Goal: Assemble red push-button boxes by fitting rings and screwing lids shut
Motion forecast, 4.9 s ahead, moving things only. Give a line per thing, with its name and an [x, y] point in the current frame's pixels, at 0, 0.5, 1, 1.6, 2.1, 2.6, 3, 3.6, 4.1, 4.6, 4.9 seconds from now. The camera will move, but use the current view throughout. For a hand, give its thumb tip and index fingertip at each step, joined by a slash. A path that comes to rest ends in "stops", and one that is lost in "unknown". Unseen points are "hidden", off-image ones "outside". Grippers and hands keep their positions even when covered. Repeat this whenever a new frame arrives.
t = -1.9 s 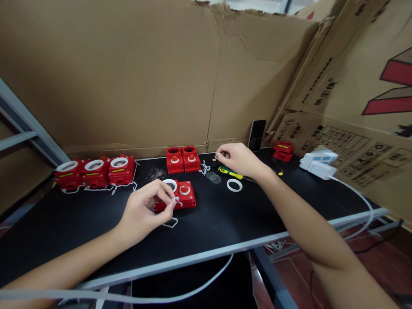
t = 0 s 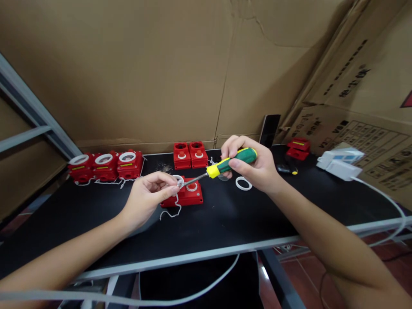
red push-button box with white ring: [183, 193] [183, 193] [183, 193] [183, 193] [183, 193] [183, 193] [183, 193] [183, 193] [181, 190] [178, 189] [171, 192]
green and yellow screwdriver: [220, 167] [219, 168] [213, 169] [211, 178] [210, 186] [210, 187] [211, 187] [213, 190] [240, 175] [242, 174] [237, 177]
white string: [176, 210] [176, 210] [174, 205] [174, 204] [177, 206] [179, 205] [181, 206] [181, 207] [198, 203] [205, 201] [201, 203]
left hand: [183, 191]/[172, 189] [183, 190]/[173, 189] [181, 185]/[171, 183] [179, 184]/[170, 184] [177, 186]/[173, 179] [174, 188]/[175, 191] [176, 189]/[175, 193] [181, 191]/[181, 194] [178, 201]/[183, 178] [171, 193]/[180, 188] [177, 207]/[166, 200]
right hand: [226, 163]/[231, 160] [223, 165]/[228, 162] [219, 171]/[222, 168] [210, 186]/[200, 177] [210, 194]/[203, 184] [211, 194]/[203, 184] [213, 194]/[203, 186] [214, 195]/[204, 193] [235, 181]/[232, 181] [238, 178]/[234, 179] [234, 183]/[231, 183]

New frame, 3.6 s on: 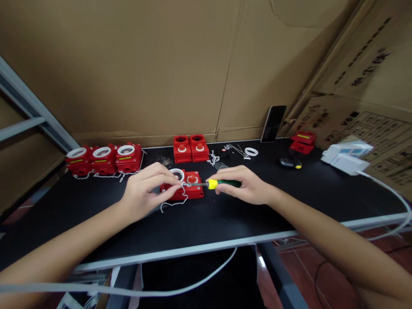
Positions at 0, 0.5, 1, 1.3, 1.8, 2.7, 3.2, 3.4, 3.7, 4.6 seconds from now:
red push-button box with white ring: [183, 185] [181, 184] [178, 183] [171, 186] [170, 181] stops
green and yellow screwdriver: [214, 184] [242, 169] [243, 168] [239, 171] [231, 176] [225, 183] stops
white string: [181, 201] [198, 197] [205, 195] [201, 197] [199, 199] stops
left hand: [181, 185]/[181, 187] [178, 195]/[184, 172] [171, 187]/[180, 181] [177, 201]/[166, 194] [167, 193]/[170, 162] [163, 196]/[169, 172] [165, 196]/[171, 168] stops
right hand: [215, 189]/[205, 187] [237, 175]/[233, 175] [240, 172]/[235, 173] [235, 177]/[232, 177] [229, 185]/[225, 181] [223, 190]/[218, 187] stops

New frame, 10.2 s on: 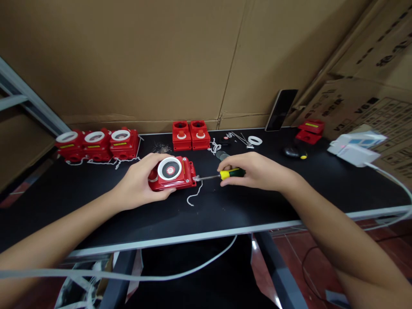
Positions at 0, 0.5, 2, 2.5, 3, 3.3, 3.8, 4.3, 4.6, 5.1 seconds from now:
red push-button box with white ring: [173, 173] [173, 174] [174, 174] [174, 174] [173, 173] [172, 173] [171, 171] [161, 168] [156, 168] [156, 168]
white string: [196, 192] [196, 193] [196, 193] [196, 193] [196, 192] [196, 192] [196, 192] [196, 188] [196, 181] [193, 181]
left hand: [173, 186]/[172, 161] [174, 187]/[174, 162] [174, 188]/[174, 162] [174, 188]/[174, 163] [173, 187]/[173, 162] [173, 187]/[172, 161] [172, 185]/[171, 162] [165, 178]/[165, 153] [178, 198]/[194, 199] [181, 199]/[183, 208]
right hand: [220, 185]/[220, 176] [220, 185]/[220, 176] [219, 185]/[222, 177] [220, 184]/[222, 178] [219, 183]/[221, 177] [217, 182]/[216, 177] [219, 177]/[215, 176] [223, 175]/[221, 171] [232, 150]/[233, 151] [247, 121]/[245, 125]

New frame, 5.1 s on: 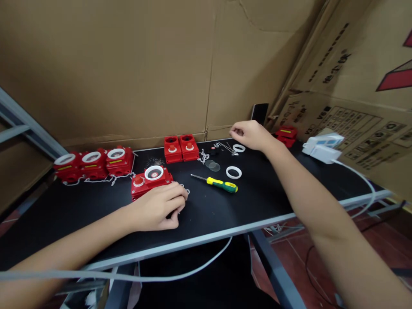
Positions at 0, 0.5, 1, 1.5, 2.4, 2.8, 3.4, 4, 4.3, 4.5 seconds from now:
white string: [186, 191] [179, 203] [180, 199] [180, 190] [181, 184] [182, 184] [179, 187] [178, 193] [181, 198] [182, 200]
small metal hammer: hidden hidden [225, 147] [213, 139] [189, 186] [191, 191] [185, 188] [185, 188] [187, 193] [187, 198]
left hand: [176, 208]/[179, 217] [184, 199]/[182, 204] [183, 200]/[185, 204] [184, 189]/[179, 190] [182, 188]/[171, 191] [181, 187]/[171, 190] [183, 190]/[176, 187] [178, 189]/[179, 192] [180, 192]/[179, 196] [180, 197]/[180, 201]
right hand: [231, 133]/[230, 136] [233, 141]/[232, 144] [229, 148]/[230, 151] [215, 146]/[214, 146] [188, 188]/[190, 190] [188, 189]/[190, 190] [187, 193]/[188, 193] [189, 190]/[190, 192] [191, 192]/[195, 195] [191, 197]/[197, 199]

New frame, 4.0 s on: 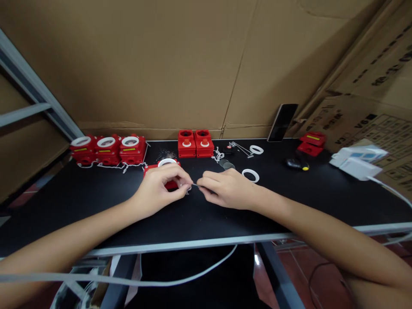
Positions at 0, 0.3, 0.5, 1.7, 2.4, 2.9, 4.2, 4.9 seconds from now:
white string: [189, 190] [191, 195] [192, 196] [188, 198] [192, 199] hidden hidden [195, 193]
small metal hammer: [196, 185] [197, 190] [197, 195] [197, 200] [200, 199] [199, 201] [199, 195] [201, 200]
left hand: [189, 185]/[191, 188] [191, 189]/[190, 192] [190, 194]/[190, 198] [188, 205]/[193, 200] [187, 196]/[193, 204] [189, 199]/[190, 206] [184, 196]/[191, 207] [191, 192]/[195, 186]
right hand: [201, 187]/[200, 189] [202, 190]/[205, 193] [201, 195]/[206, 197] [204, 201]/[209, 202] [204, 200]/[210, 202] [203, 203]/[210, 204] [203, 199]/[208, 201] [198, 193]/[197, 195]

